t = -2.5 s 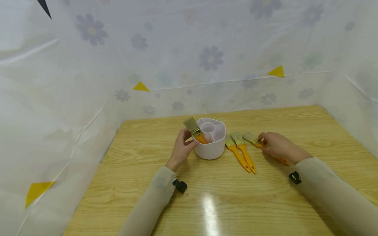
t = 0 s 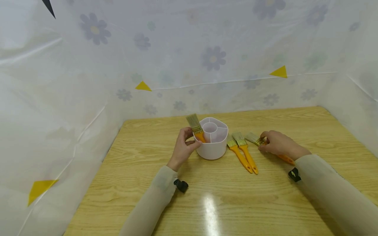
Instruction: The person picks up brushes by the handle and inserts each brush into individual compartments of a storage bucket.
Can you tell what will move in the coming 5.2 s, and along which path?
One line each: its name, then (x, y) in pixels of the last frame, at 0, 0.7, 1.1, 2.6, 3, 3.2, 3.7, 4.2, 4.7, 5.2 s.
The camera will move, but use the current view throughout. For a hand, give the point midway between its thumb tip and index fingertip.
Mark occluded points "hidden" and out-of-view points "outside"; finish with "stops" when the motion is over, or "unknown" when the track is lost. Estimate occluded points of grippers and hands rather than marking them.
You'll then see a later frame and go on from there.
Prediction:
orange-handled paintbrush: (267, 146) (267, 146) (267, 146) (267, 146) (268, 145) (268, 144) (268, 142) (267, 141) (267, 140) (264, 138)
right hand: (261, 143) (261, 143) (261, 143) (261, 143) (261, 141) (262, 140) (262, 139) (261, 136) (260, 134) (258, 133)

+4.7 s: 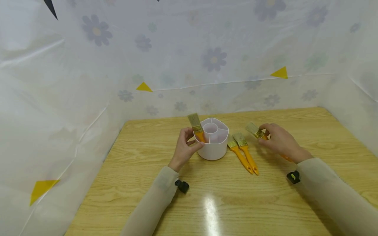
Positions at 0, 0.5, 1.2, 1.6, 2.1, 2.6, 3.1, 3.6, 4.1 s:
orange-handled paintbrush: (267, 140) (265, 138) (262, 137) (261, 136) (259, 136) (255, 137) (252, 135) (246, 133) (241, 131)
right hand: (260, 135) (259, 133) (256, 133) (255, 132) (253, 132) (249, 131) (246, 130) (241, 128) (237, 127)

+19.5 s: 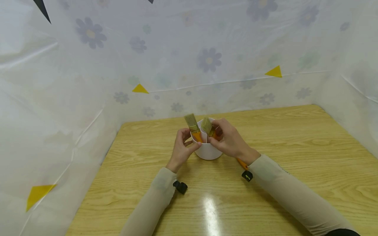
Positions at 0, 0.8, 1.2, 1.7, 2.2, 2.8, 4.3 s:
right hand: (211, 132) (211, 134) (211, 134) (210, 135) (210, 135) (210, 137) (220, 133)

